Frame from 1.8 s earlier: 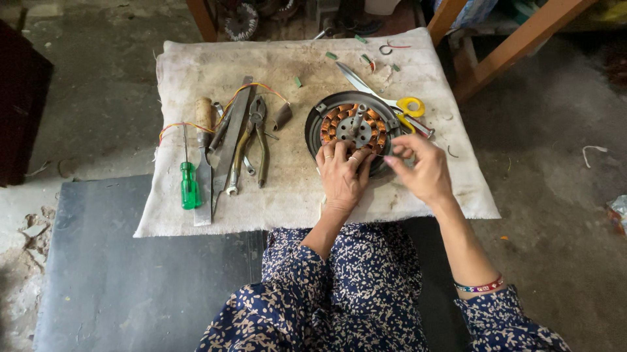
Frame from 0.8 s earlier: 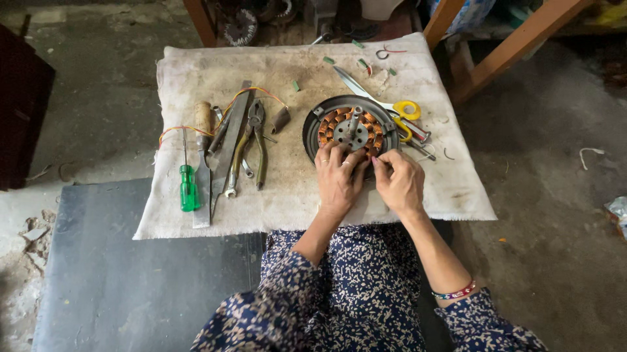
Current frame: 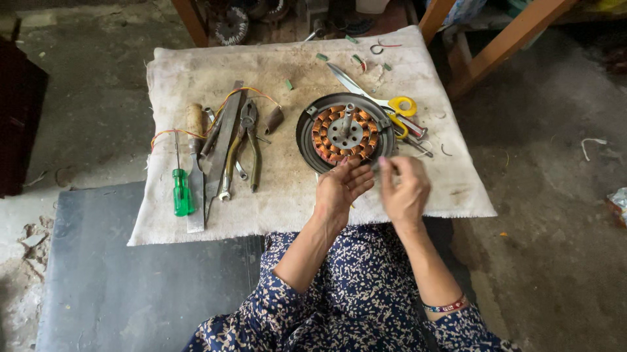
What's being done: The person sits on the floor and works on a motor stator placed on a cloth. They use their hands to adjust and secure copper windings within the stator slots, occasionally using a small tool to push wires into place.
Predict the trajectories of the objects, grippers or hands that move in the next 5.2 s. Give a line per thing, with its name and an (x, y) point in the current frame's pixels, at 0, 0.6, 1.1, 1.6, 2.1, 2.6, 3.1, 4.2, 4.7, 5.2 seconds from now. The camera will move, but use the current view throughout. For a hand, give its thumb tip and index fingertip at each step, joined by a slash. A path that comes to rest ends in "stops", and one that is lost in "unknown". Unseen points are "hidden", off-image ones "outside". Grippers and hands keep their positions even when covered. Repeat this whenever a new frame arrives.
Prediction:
small metal blade: hidden (404, 167) (396, 150) (387, 152) (387, 154) (366, 154) (358, 159) (353, 160) (353, 166) (363, 156)
thin copper wire end: (357, 164) (372, 163) (367, 166) (366, 159) (366, 163) (357, 164) stops
left hand: (343, 164)/(359, 162) (371, 163)/(378, 160) (366, 167)/(372, 166) (368, 152)/(374, 162) (369, 161)/(379, 163) (331, 163)/(363, 164) (328, 163)/(365, 164) (326, 166)/(360, 164) (329, 171)/(365, 168) (321, 171)/(355, 170)
right hand: (382, 159)/(389, 164) (397, 169)/(412, 166) (399, 158)/(404, 149) (391, 158)/(395, 153) (392, 158)/(394, 152) (374, 156)/(373, 150) (369, 160)/(367, 153) (362, 161)/(362, 156) (364, 165)/(362, 161) (371, 154)/(370, 150)

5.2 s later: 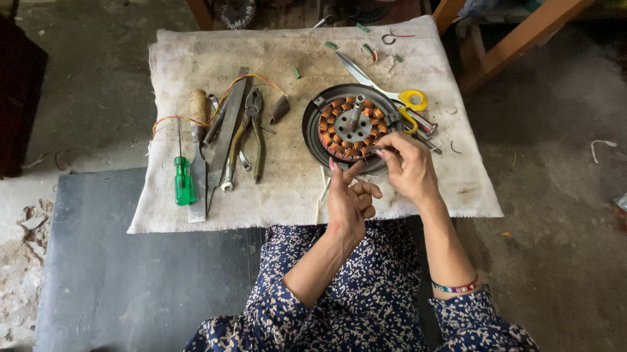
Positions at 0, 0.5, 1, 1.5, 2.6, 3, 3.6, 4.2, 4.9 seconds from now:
small metal blade: (373, 149) (363, 154) (368, 157) (364, 152) (362, 153) (363, 158) (364, 150) (367, 160) (366, 154)
right hand: (382, 147)/(381, 143) (375, 158)/(372, 151) (380, 158)/(378, 152) (375, 155)/(373, 147) (374, 157)/(371, 149) (376, 161)/(371, 154) (376, 153)/(373, 146) (378, 163)/(376, 156) (377, 156)/(375, 148)

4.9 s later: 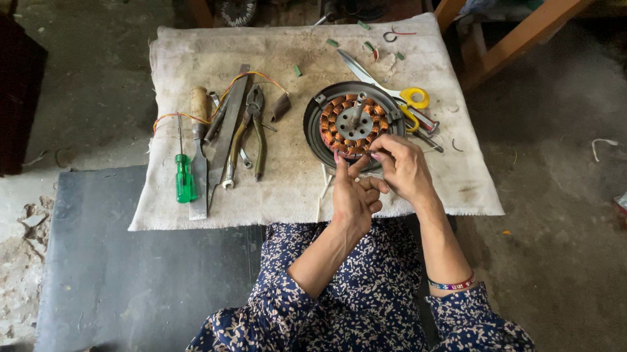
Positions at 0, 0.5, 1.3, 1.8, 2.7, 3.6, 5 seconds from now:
left hand: (336, 157)/(369, 156) (335, 163)/(369, 160) (349, 164)/(373, 162) (374, 163)/(381, 168) (373, 165)/(377, 170) (369, 170)/(375, 170) (337, 158)/(372, 159)

